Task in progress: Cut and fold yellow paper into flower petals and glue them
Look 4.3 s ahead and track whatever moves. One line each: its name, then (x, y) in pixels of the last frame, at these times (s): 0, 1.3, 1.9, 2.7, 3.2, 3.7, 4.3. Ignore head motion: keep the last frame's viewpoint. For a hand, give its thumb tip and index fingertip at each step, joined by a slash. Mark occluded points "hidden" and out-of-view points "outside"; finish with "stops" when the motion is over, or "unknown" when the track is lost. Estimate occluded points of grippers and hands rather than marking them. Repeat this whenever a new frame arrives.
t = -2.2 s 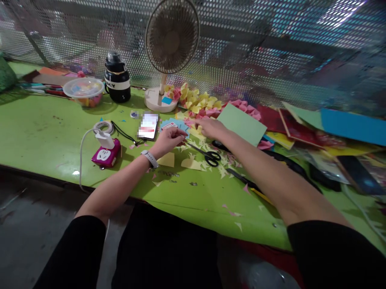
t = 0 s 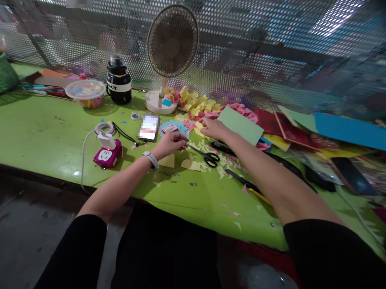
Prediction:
small yellow paper piece: (199, 127) hidden (197, 135) (200, 149) (208, 154) stops
left hand: (186, 142)/(188, 143) (186, 148)/(188, 149) (185, 145)/(186, 145) (195, 150)/(198, 153) (202, 151)/(205, 152) (209, 159)/(210, 152) (207, 159)/(208, 151)

